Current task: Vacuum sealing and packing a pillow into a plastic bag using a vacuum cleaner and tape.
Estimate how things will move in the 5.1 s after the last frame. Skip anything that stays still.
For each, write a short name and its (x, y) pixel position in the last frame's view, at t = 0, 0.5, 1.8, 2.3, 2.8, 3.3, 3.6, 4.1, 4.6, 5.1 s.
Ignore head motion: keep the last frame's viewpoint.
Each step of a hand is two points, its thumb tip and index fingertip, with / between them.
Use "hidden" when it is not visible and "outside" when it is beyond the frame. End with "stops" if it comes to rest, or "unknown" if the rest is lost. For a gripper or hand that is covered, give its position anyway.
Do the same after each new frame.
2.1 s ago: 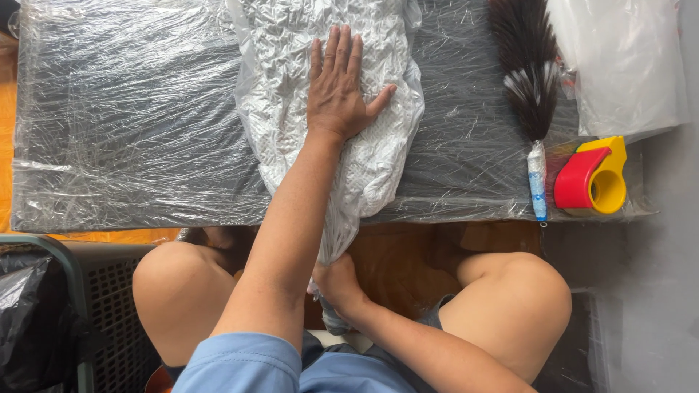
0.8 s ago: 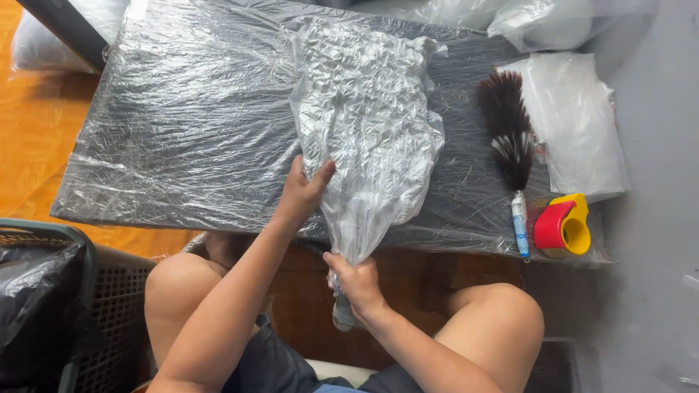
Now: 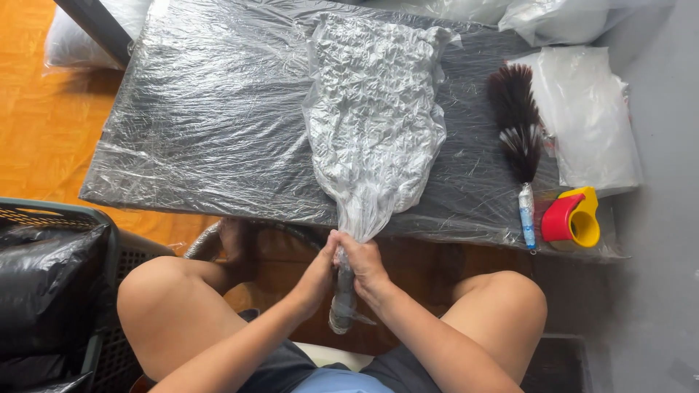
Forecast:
grey vacuum hose nozzle: (344, 290) (337, 291) (339, 264) (340, 277) (336, 275) (331, 277) (328, 280) (263, 288) (327, 266) (365, 253)
left hand: (338, 230)/(353, 243) (347, 243)/(335, 249) (361, 266)/(324, 248) (357, 284)/(331, 255) (349, 291)/(332, 265) (343, 294)/(329, 275) (341, 300)/(328, 288) (273, 290)/(280, 296) (308, 252)/(319, 253) (375, 230)/(364, 220)
right hand: (333, 231)/(338, 242) (329, 234)/(341, 240) (342, 194)/(340, 203) (341, 193)/(341, 200) (336, 193)/(332, 197) (338, 191)/(337, 194) (338, 192)/(335, 192) (349, 198)/(349, 201) (368, 207)/(368, 209) (364, 202)/(373, 206)

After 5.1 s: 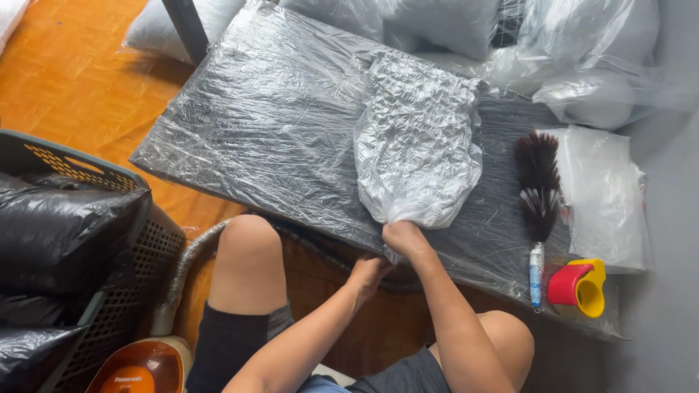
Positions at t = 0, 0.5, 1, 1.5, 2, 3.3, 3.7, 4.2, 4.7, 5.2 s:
white pillow in clear plastic bag: (418, 142) (417, 141) (398, 159) (392, 177) (420, 138) (427, 121) (401, 135) (397, 139) (405, 127) (410, 132)
grey vacuum hose nozzle: (377, 275) (396, 290) (418, 307) (418, 307) (418, 307) hidden hidden hidden hidden hidden
left hand: (391, 255)/(381, 245) (395, 265)/(389, 263) (226, 308)/(235, 288) outside unknown
right hand: (386, 227)/(392, 232) (386, 221)/(397, 231) (395, 229)/(407, 231) (390, 227)/(407, 229) (389, 226)/(394, 228) (388, 203)/(387, 207) (360, 224)/(358, 236) (376, 216)/(383, 228) (395, 210)/(398, 218) (364, 223)/(361, 229)

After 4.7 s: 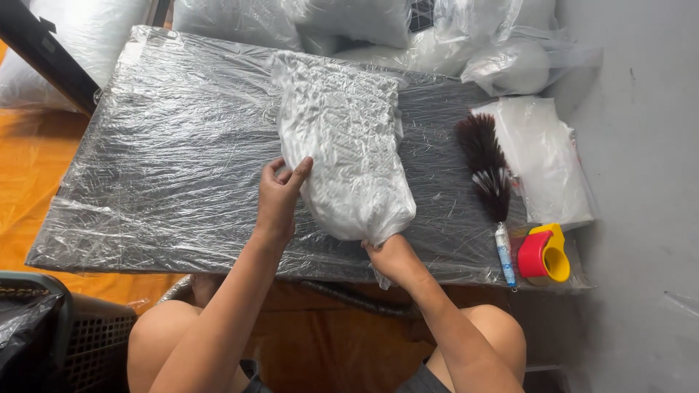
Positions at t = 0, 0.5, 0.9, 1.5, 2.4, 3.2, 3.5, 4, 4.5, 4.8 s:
white pillow in clear plastic bag: (344, 147) (350, 151) (349, 160) (355, 157) (371, 150) (369, 154) stops
left hand: (316, 159)/(289, 161) (392, 231)/(350, 184) (379, 230)/(346, 191) (349, 190)/(336, 191) (378, 241)/(351, 240) (374, 245)/(354, 246) (372, 247)/(349, 246) (374, 263)/(367, 258) (374, 267)/(362, 254) (358, 258)/(355, 252)
right hand: (356, 236)/(361, 240) (328, 256)/(326, 263) (324, 254)/(325, 270) (341, 242)/(341, 249) (352, 257)/(358, 257) (367, 263)/(366, 253) (368, 266)/(373, 256) (371, 265)/(377, 257) (370, 288)/(371, 256) (369, 255)/(362, 257)

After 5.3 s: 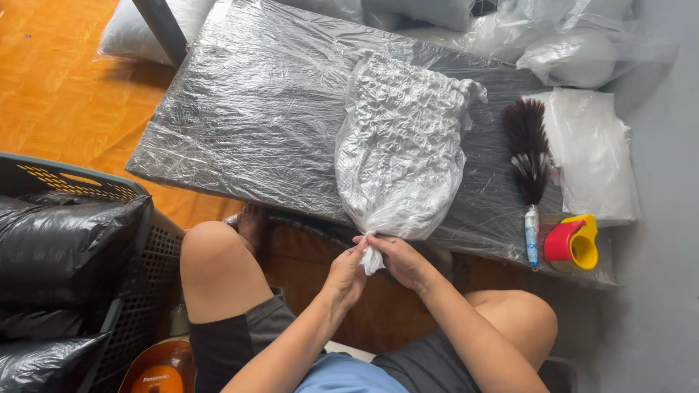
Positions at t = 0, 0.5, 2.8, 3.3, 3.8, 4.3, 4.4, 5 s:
strip of clear tape: hidden hidden outside outside outside (392, 250) (374, 240) (369, 238)
left hand: (368, 236)/(368, 242) (359, 247)/(349, 244) unknown
right hand: (363, 234)/(357, 238) (359, 241)/(359, 244) outside outside outside (402, 255)/(402, 258) (381, 245)/(384, 249) (372, 236)/(376, 241)

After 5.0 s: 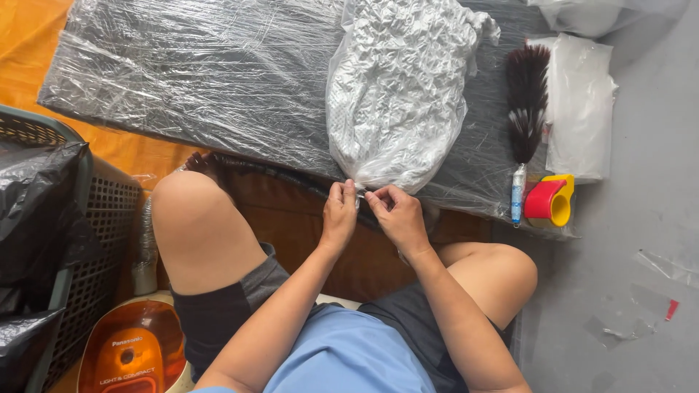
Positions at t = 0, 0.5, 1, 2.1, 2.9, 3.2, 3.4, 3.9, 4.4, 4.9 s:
white pillow in clear plastic bag: (401, 87) (400, 91) (399, 97) (399, 100) (401, 109) (402, 108) (398, 108) (399, 106) (406, 96) (403, 110)
strip of clear tape: (360, 194) (373, 199) (360, 203) hidden (376, 220) (362, 210) (346, 206) (341, 203) (358, 211) (375, 220)
left hand: (349, 180)/(354, 195) (357, 187)/(363, 199) (357, 192)/(368, 212) (360, 194)/(374, 208) (366, 207)/(374, 220) (366, 207)/(375, 219) (364, 209)/(364, 217) (365, 212)/(368, 216) (361, 209)/(371, 219) (370, 213)/(370, 216)
right hand: (369, 195)/(372, 200) (384, 206)/(389, 213) (361, 210)/(356, 209) (324, 202)/(323, 199) (389, 226)/(387, 229) (360, 216)/(364, 225) (359, 227)/(356, 237) (369, 225)/(376, 222) (365, 216)/(362, 215) (391, 225)/(386, 224)

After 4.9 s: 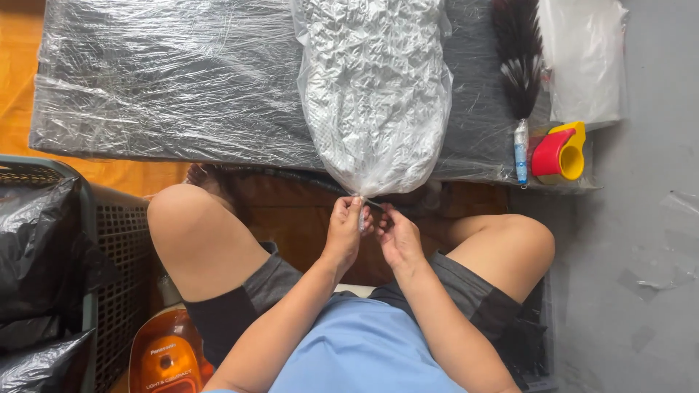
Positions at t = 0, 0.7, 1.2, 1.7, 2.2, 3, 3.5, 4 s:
white pillow in clear plastic bag: (375, 85) (370, 85) (376, 82) (387, 74) (397, 72) (393, 55) (382, 49) (379, 36)
strip of clear tape: (370, 202) (352, 197) (361, 199) hidden hidden hidden hidden hidden
left hand: (359, 196)/(361, 200) (356, 196)/(355, 203) (356, 204)/(358, 207) (363, 202)/(361, 201) (369, 179)/(373, 181) (389, 156)/(398, 136) (380, 143)/(383, 115) (382, 139)/(369, 114)
right hand: (385, 205)/(380, 205) (360, 201)/(355, 207) (365, 210)/(372, 184) (381, 184)/(373, 175) (399, 187)/(396, 180) (405, 156)/(406, 152) (399, 139)/(401, 129) (378, 141)/(380, 103)

